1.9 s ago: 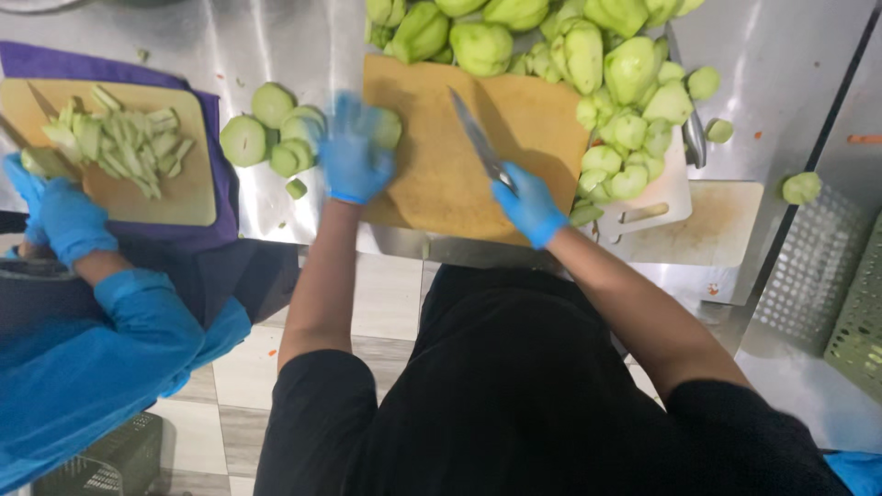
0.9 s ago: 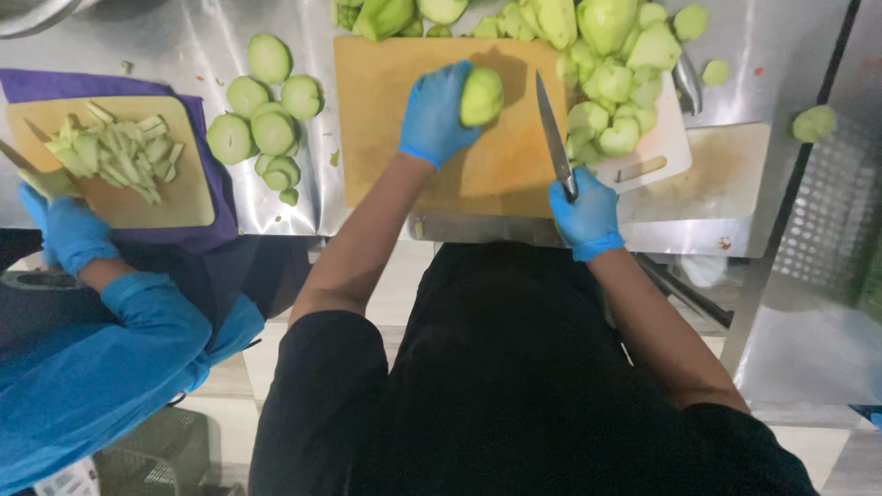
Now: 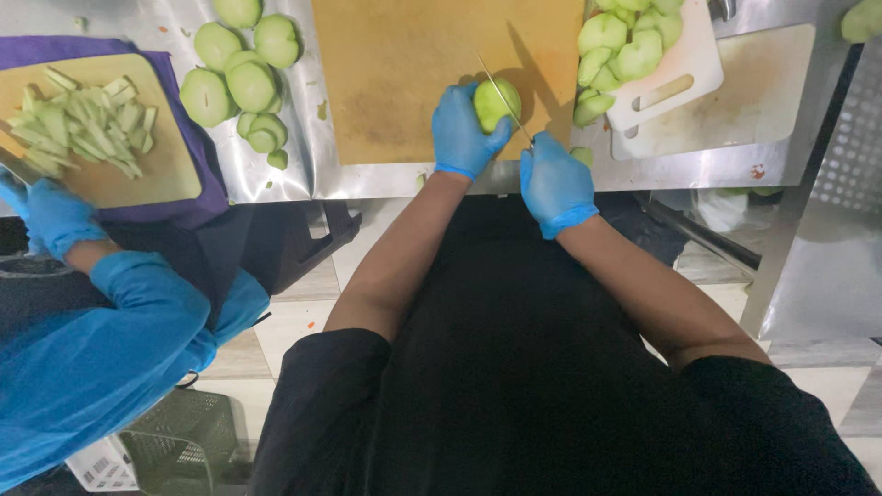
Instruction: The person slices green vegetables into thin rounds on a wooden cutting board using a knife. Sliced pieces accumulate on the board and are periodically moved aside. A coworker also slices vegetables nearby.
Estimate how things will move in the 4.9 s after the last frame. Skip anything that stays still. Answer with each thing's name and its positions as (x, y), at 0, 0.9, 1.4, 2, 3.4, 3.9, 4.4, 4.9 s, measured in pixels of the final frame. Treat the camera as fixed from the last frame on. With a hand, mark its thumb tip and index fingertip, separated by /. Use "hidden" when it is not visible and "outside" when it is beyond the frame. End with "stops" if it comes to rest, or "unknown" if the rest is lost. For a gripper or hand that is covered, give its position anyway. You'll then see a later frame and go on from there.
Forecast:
kitchen knife: (511, 110) (604, 52) (628, 50) (519, 80) (493, 103) (483, 113) (471, 97) (465, 109)
plump peeled chayote: (496, 103) (498, 98) (498, 72) (492, 73) (462, 99) (454, 97) stops
left hand: (507, 120)/(476, 89) (482, 87)/(455, 49) (510, 65)/(477, 48) (495, 46)/(460, 55) (454, 107)/(441, 75) (468, 96)/(437, 79) (466, 102)/(438, 80) (458, 100)/(435, 84)
right hand: (524, 155)/(536, 149) (592, 98)/(601, 105) (606, 81)/(605, 90) (526, 119)/(540, 120) (506, 140)/(522, 137) (491, 138)/(509, 136) (487, 129)/(505, 126) (477, 139)/(496, 130)

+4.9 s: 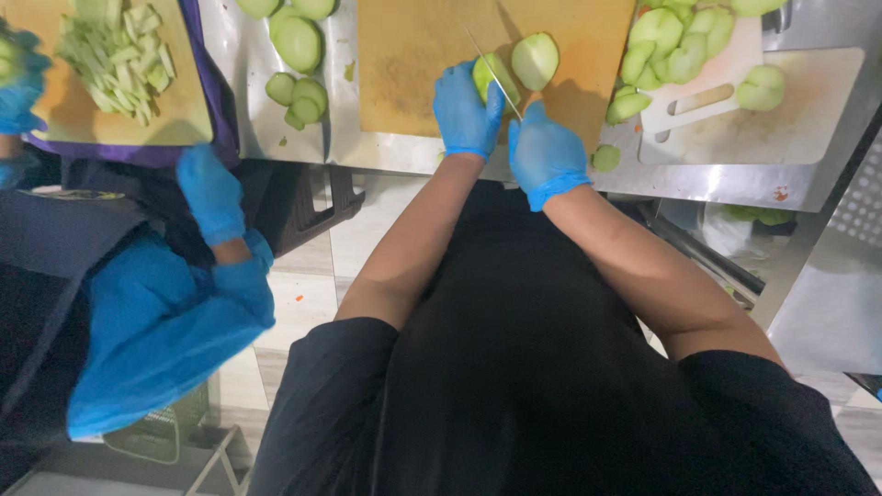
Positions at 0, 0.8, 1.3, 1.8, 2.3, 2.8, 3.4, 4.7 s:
plump peeled chayote: (492, 81) (493, 84) (486, 81) (486, 83) (486, 82) (482, 88) (484, 90) (483, 99)
left hand: (498, 82)/(476, 62) (495, 85)/(472, 64) (491, 90)/(472, 65) (486, 83)/(467, 63) (484, 84)/(466, 59) (487, 92)/(467, 68) (485, 99)/(466, 71) (479, 110)/(464, 92)

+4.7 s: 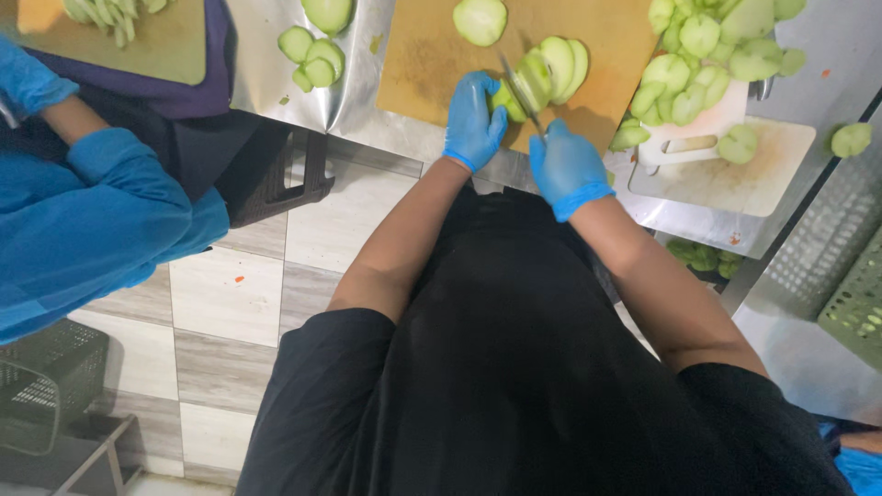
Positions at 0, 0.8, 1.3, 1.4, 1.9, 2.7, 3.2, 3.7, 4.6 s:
kitchen knife: (522, 99) (507, 102) (517, 103) (519, 101) (506, 115) (515, 121) (498, 85) (512, 100) (510, 112)
plump peeled chayote: (507, 99) (502, 105) (510, 106) (511, 104) (503, 111) (505, 110) (500, 117) (505, 103) (497, 101)
left hand: (501, 109)/(491, 88) (504, 111)/(489, 92) (507, 114)/(492, 105) (505, 115)/(492, 105) (503, 117)/(498, 99) (499, 116)/(491, 110) (506, 113)/(491, 98) (509, 104)/(489, 96) (497, 109)/(488, 107)
right hand: (536, 142)/(554, 140) (524, 146)/(542, 141) (530, 144)/(547, 138) (533, 138)/(550, 133) (524, 150)/(542, 149) (524, 149)/(543, 145) (513, 122)/(523, 128) (524, 148)/(538, 148) (518, 147)/(534, 144)

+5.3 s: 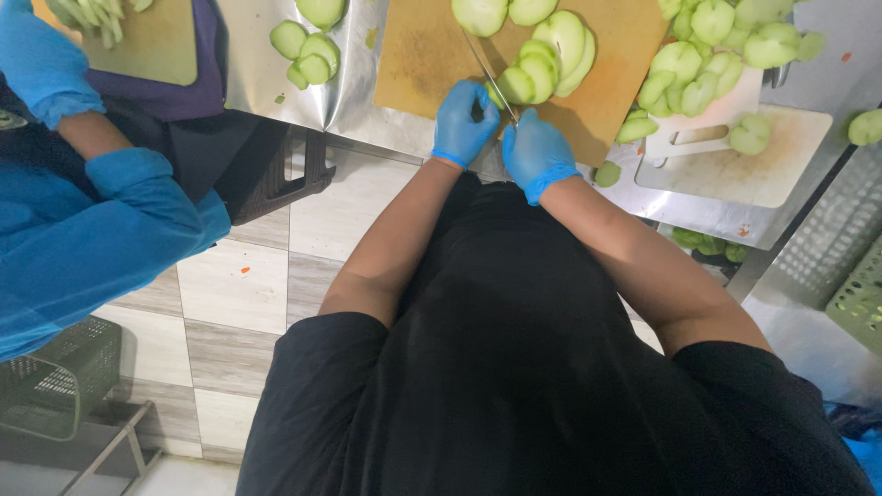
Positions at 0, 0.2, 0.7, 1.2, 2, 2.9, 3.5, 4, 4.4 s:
kitchen knife: (498, 91) (490, 88) (551, 52) (629, 41) (577, 67) (549, 71) (504, 78) (556, 48) (501, 82)
bunch of chayote slices: (550, 59) (550, 59) (551, 53) outside (315, 4) stops
left hand: (490, 102)/(483, 99) (491, 102)/(481, 100) (526, 107)/(519, 81) (550, 46)/(567, 20) outside (490, 83)/(477, 44) (505, 98)/(475, 56) (493, 89)/(472, 53) (491, 81)/(472, 55)
right hand: (509, 130)/(526, 126) (504, 126)/(519, 123) (564, 114)/(573, 108) (615, 96)/(618, 106) (577, 114)/(588, 120) (562, 117)/(571, 110) (519, 124)/(536, 117) (557, 92)/(569, 88) (520, 126)/(536, 121)

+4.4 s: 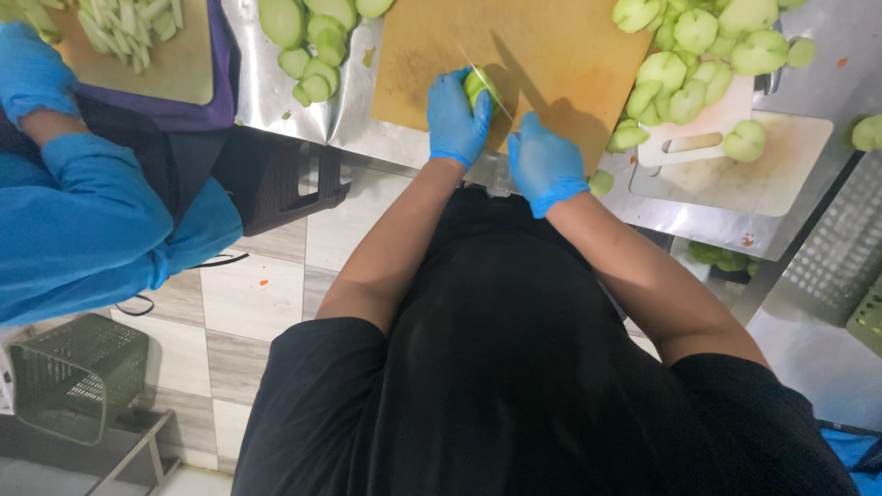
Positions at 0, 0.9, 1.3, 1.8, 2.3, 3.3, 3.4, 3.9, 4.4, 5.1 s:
kitchen knife: (493, 95) (491, 91) (485, 99) (483, 98) (486, 97) (483, 97) (484, 94) (479, 105) (475, 100) (466, 110)
small peeled chayote: (480, 91) (478, 92) (479, 95) (477, 95) (480, 101) (481, 102) (481, 102) (477, 107) (475, 108) (469, 110)
left hand: (485, 95)/(467, 70) (479, 97)/(461, 75) (475, 96)/(461, 82) (474, 95)/(464, 85) (470, 96)/(463, 86) (472, 97)/(465, 91) (474, 104)/(465, 94) (469, 118)/(463, 101) (470, 114)/(459, 101) (469, 122)/(459, 106)
right hand: (513, 136)/(530, 131) (506, 127)/(523, 122) (501, 136)/(519, 127) (497, 134)/(517, 120) (502, 132)/(517, 128) (503, 136)/(518, 130) (502, 135)/(518, 131) (495, 144)/(513, 132) (494, 139)/(509, 131) (491, 144)/(506, 139)

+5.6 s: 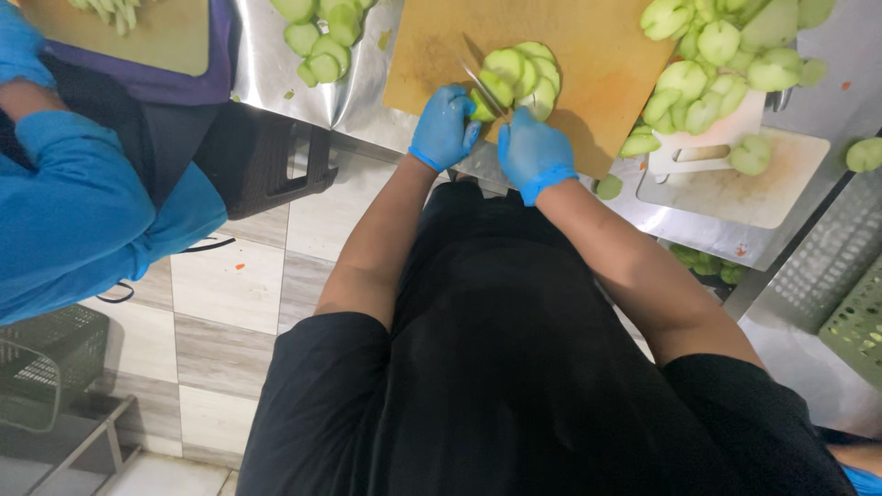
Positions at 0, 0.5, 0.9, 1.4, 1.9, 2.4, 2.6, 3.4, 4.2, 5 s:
kitchen knife: (484, 90) (468, 100) (473, 101) (469, 100) (469, 100) (556, 57) (602, 66) (588, 84) (596, 86) (617, 61)
ridged peeled chayote: hidden hidden hidden hidden hidden hidden hidden hidden outside (497, 65)
bunch of chayote slices: (524, 77) (524, 77) (524, 77) (524, 77) (524, 77) (515, 77) (504, 65) outside stops
left hand: (481, 120)/(471, 104) (485, 123)/(469, 115) (485, 125)/(469, 119) (488, 120)/(471, 108) (481, 122)/(469, 109) (511, 125)/(507, 85) (550, 116)/(568, 71) outside outside (508, 73)/(489, 47)
right hand: (504, 128)/(520, 124) (496, 138)/(513, 132) (499, 138)/(514, 137) (496, 139)/(512, 135) (495, 137)/(508, 132) (554, 110)/(566, 98) (587, 113)/(592, 114) (580, 123)/(584, 132) (585, 125)/(588, 131) (609, 109)/(610, 121)

